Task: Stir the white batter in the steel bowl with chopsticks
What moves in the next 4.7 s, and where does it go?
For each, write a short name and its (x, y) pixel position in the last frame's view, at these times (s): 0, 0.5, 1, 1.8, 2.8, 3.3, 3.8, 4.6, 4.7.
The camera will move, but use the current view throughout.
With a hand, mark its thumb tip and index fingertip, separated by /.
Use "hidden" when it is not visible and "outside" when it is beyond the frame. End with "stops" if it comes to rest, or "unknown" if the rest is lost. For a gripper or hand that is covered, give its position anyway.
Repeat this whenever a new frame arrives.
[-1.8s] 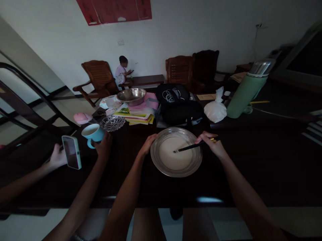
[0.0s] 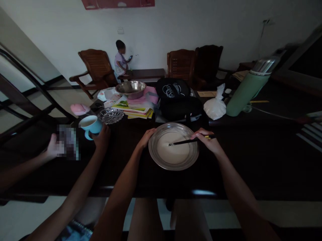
pair of black chopsticks: (192, 141) (194, 140) (194, 140) (191, 144) (191, 147) (190, 144) (191, 148) (197, 142) (200, 145)
right hand: (196, 134)/(192, 139) (198, 132)/(194, 138) (198, 131)/(194, 138) (194, 134)/(191, 143) (195, 142)/(192, 146) (192, 138)/(191, 143) (197, 139)/(194, 146) (201, 135)/(197, 141) (209, 134)/(204, 141)

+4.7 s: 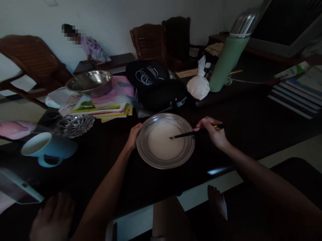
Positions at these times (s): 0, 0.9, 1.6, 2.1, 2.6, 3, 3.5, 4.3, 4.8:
pair of black chopsticks: (195, 133) (185, 143) (185, 141) (192, 141) (193, 134) (185, 141) (193, 141) (195, 137) (185, 133)
right hand: (201, 118)/(197, 127) (188, 137)/(185, 142) (188, 136)/(184, 141) (197, 128)/(194, 136) (198, 124)/(194, 132) (188, 136)/(184, 141) (201, 126)/(196, 136) (204, 121)/(198, 132) (189, 128)/(186, 133)

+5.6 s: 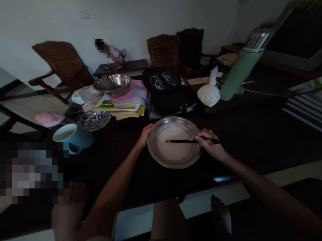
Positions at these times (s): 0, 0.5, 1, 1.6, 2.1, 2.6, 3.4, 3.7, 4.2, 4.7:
pair of black chopsticks: (192, 141) (207, 139) (192, 138) (198, 145) (199, 136) (192, 146) (199, 146) (193, 139) (204, 144) (196, 138)
right hand: (195, 136)/(191, 141) (212, 125)/(207, 135) (194, 134)/(191, 139) (203, 134)/(199, 142) (202, 129)/(198, 135) (195, 140)/(191, 146) (205, 134)/(200, 143) (196, 134)/(192, 139) (212, 128)/(206, 139) (199, 132)/(195, 138)

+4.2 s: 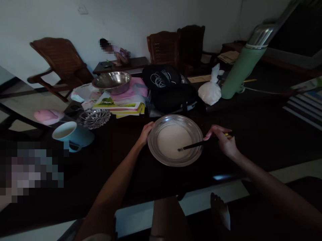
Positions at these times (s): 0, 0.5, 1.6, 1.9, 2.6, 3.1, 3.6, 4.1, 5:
pair of black chopsticks: (205, 142) (196, 136) (206, 136) (197, 144) (206, 137) (192, 143) (207, 135) (192, 143) (193, 144)
right hand: (213, 126)/(207, 138) (199, 130)/(195, 136) (213, 125)/(206, 135) (203, 134)/(198, 143) (213, 125)/(208, 135) (195, 138)/(190, 144) (213, 125)/(208, 133) (196, 137)/(192, 143) (197, 138)/(192, 144)

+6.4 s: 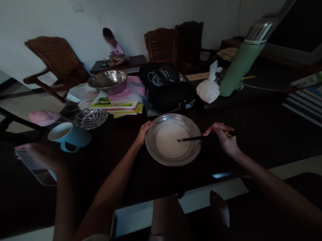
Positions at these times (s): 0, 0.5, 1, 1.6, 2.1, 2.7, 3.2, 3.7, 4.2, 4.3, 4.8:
pair of black chopsticks: (205, 137) (191, 139) (199, 142) (189, 136) (192, 131) (189, 135) (190, 130) (195, 130) (190, 135) (190, 130) (195, 131)
right hand: (213, 124)/(206, 135) (194, 135)/(191, 140) (204, 132)/(200, 139) (198, 121)/(196, 122) (209, 109)/(202, 119) (198, 118)/(194, 124) (199, 118)/(195, 125) (207, 114)/(200, 123) (199, 117)/(195, 126) (199, 117)/(195, 124) (206, 114)/(199, 123)

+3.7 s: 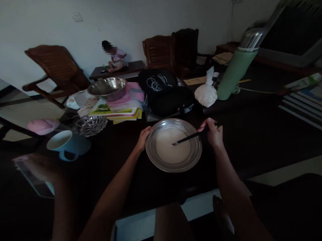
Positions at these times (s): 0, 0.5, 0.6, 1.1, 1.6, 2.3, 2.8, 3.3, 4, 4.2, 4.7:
pair of black chopsticks: (195, 135) (190, 139) (190, 134) (195, 136) (191, 139) (192, 138) (194, 133) (193, 139) (193, 138) (193, 133) (195, 136)
right hand: (206, 118)/(200, 127) (199, 122)/(195, 130) (199, 122)/(195, 129) (205, 118)/(199, 127) (200, 121)/(195, 129) (200, 121)/(195, 129) (202, 120)/(197, 128) (201, 121)/(196, 129) (201, 121)/(197, 129) stops

